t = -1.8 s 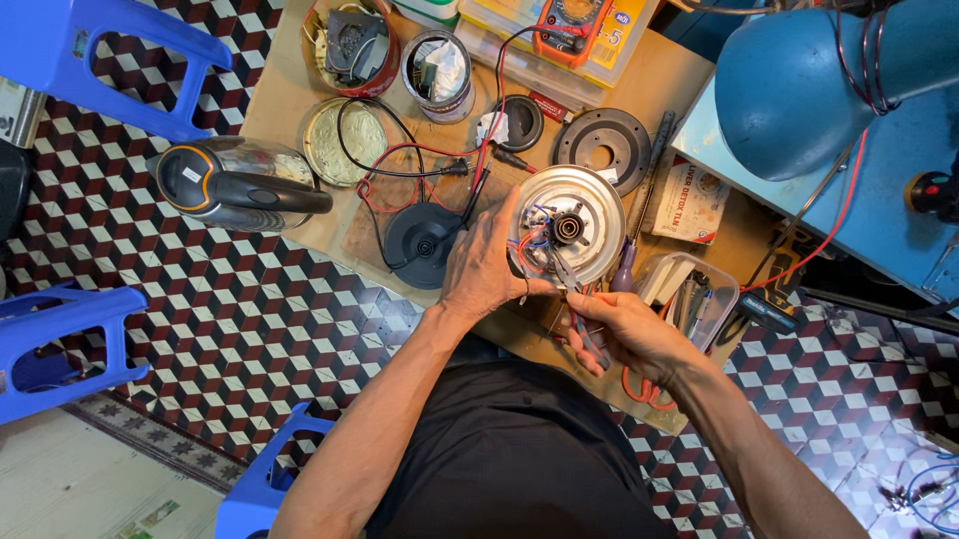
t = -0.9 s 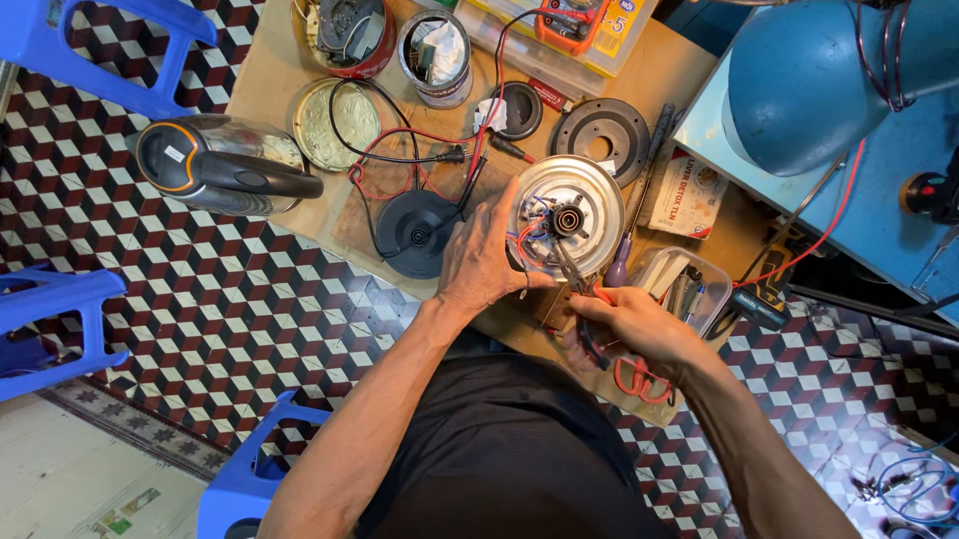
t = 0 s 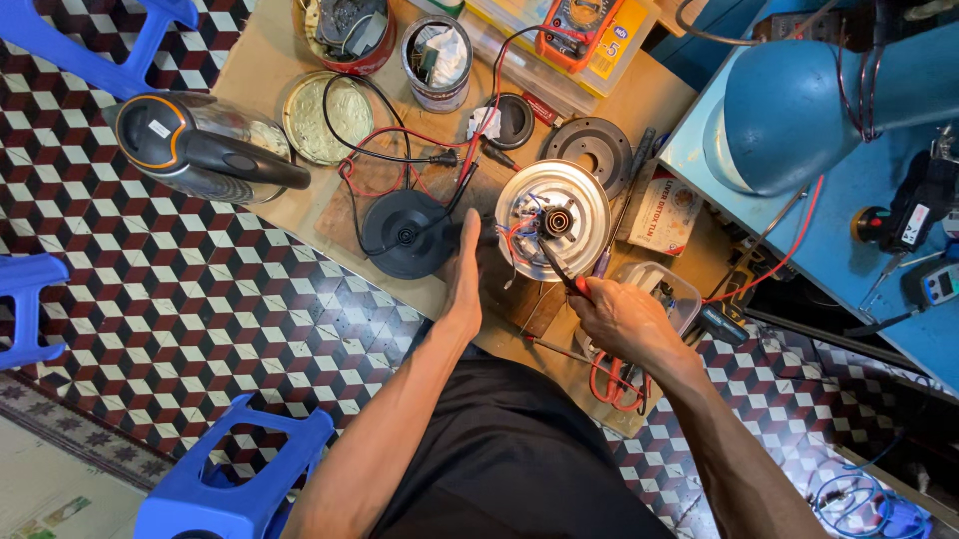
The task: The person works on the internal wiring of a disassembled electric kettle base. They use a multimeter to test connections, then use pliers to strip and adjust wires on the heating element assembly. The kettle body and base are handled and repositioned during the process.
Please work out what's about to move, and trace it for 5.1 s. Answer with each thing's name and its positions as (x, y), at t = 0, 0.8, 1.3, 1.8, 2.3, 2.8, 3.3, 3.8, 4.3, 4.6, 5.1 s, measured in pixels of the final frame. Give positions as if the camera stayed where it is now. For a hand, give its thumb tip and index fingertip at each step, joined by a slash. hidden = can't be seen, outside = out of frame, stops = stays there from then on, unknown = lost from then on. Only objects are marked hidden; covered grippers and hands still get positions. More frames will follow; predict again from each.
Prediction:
steel kettle with exposed wiring and black handle: (551, 223) (553, 233) (560, 232) (563, 236) (563, 240) (558, 243) (558, 243) (543, 249) (535, 250) (543, 255) (544, 251)
red and black long-nose pliers: (572, 284) (571, 288) (583, 283) (582, 279) (580, 284) (577, 282) (574, 280) (554, 293) (530, 302) (530, 311) (532, 322)
left hand: (467, 223)/(471, 231) (553, 143)/(522, 182) (581, 152)/(555, 179) (590, 164)/(558, 200) (590, 175)/(561, 198) (591, 184)/(556, 203) (577, 182)/(553, 193) (546, 187)/(532, 188) (529, 188)/(523, 189) (541, 197)/(532, 195) (536, 189)/(527, 189)
right hand: (574, 297)/(582, 306) (570, 298)/(574, 311) (579, 287)/(571, 310) (580, 284)/(573, 314) (581, 291)/(574, 316) (578, 289)/(575, 319) (568, 288)/(572, 319) (542, 294)/(539, 329) (535, 294)/(519, 316) (536, 308)/(510, 326) (525, 331)/(509, 356)

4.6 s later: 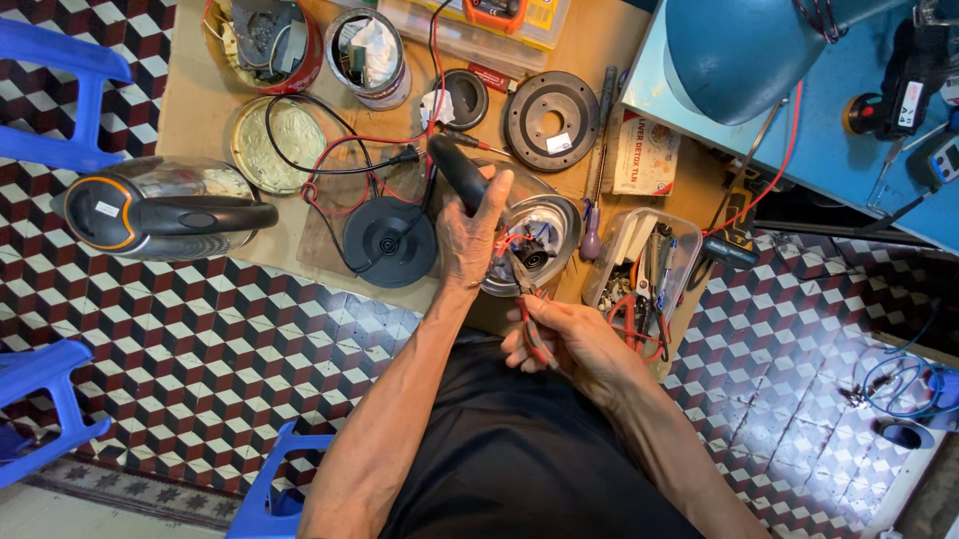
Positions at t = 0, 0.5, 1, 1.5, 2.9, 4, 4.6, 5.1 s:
steel kettle with exposed wiring and black handle: (524, 240) (524, 235) (523, 232) (518, 229) (518, 225) (506, 223) (499, 222) (512, 234)
red and black long-nose pliers: (529, 299) (534, 309) (540, 290) (543, 283) (540, 263) (545, 275) (523, 308) (569, 296)
left hand: (503, 184)/(495, 179) (495, 178)/(487, 176) (491, 172)/(489, 176) (500, 168)/(494, 171) (503, 166)/(491, 176) (520, 178)/(493, 178) (467, 155)/(468, 185) (461, 152)/(465, 180)
right hand: (534, 296)/(514, 320) (530, 321)/(522, 349) (538, 298)/(549, 325) (548, 291)/(570, 322) (545, 273)/(561, 313) (533, 277)/(546, 309) (527, 318)/(521, 349) (566, 306)/(560, 333)

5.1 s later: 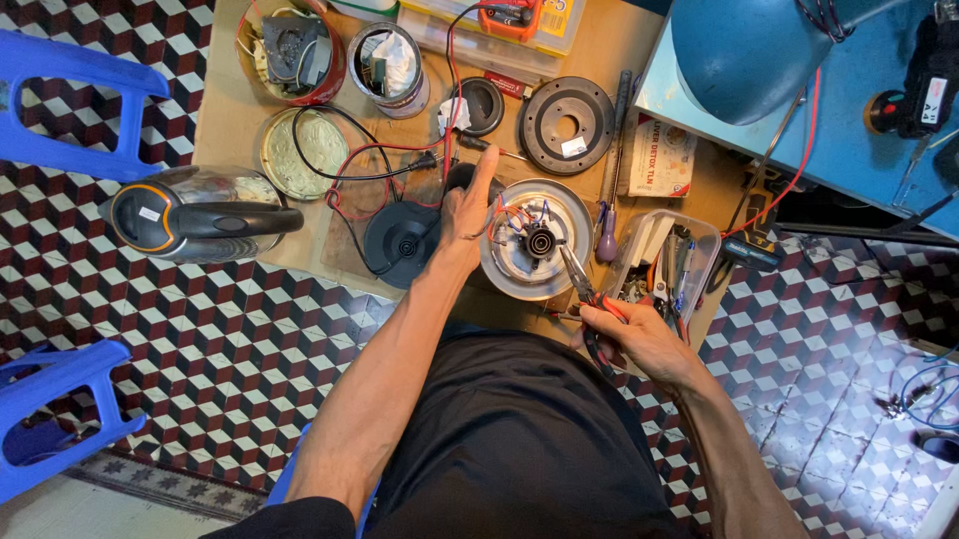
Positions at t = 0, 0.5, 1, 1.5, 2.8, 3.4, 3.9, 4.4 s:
red and black long-nose pliers: (590, 301) (589, 308) (594, 307) (604, 291) (560, 324) (594, 312) (549, 329) (593, 311)
left hand: (487, 158)/(490, 187) (487, 155)/(492, 201) (492, 169)/(492, 174) (485, 159)/(495, 195) (472, 166)/(494, 194) (475, 174)/(494, 200) (474, 175)/(492, 196) (493, 191)/(485, 170)
right hand: (587, 310)/(581, 337) (592, 305)/(589, 334) (599, 304)/(592, 327) (601, 294)/(609, 319) (561, 326)/(547, 345) (596, 311)/(595, 335) (552, 328)/(527, 345) (596, 311)/(594, 336)

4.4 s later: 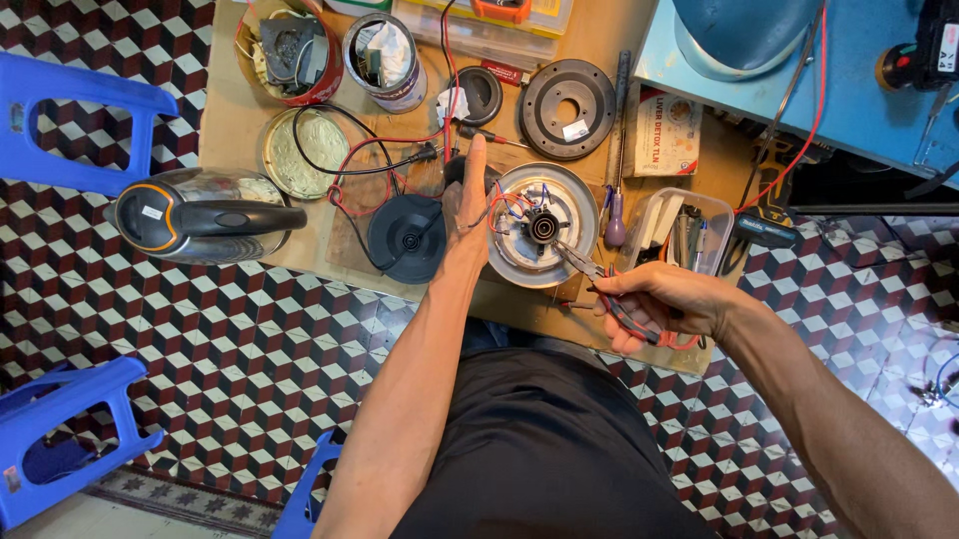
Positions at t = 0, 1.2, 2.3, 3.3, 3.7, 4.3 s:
red and black long-nose pliers: (602, 280) (603, 273) (577, 227) (580, 258) (535, 284) (549, 283)
left hand: (493, 162)/(486, 146) (476, 182)/(471, 130) (485, 173)/(469, 127) (486, 172)/(471, 126) (466, 149)/(483, 179) (464, 235)/(441, 175)
right hand: (606, 280)/(605, 307) (602, 287)/(603, 310) (574, 237)/(625, 248) (575, 254)/(588, 285) (542, 285)/(520, 305) (557, 279)/(533, 300)

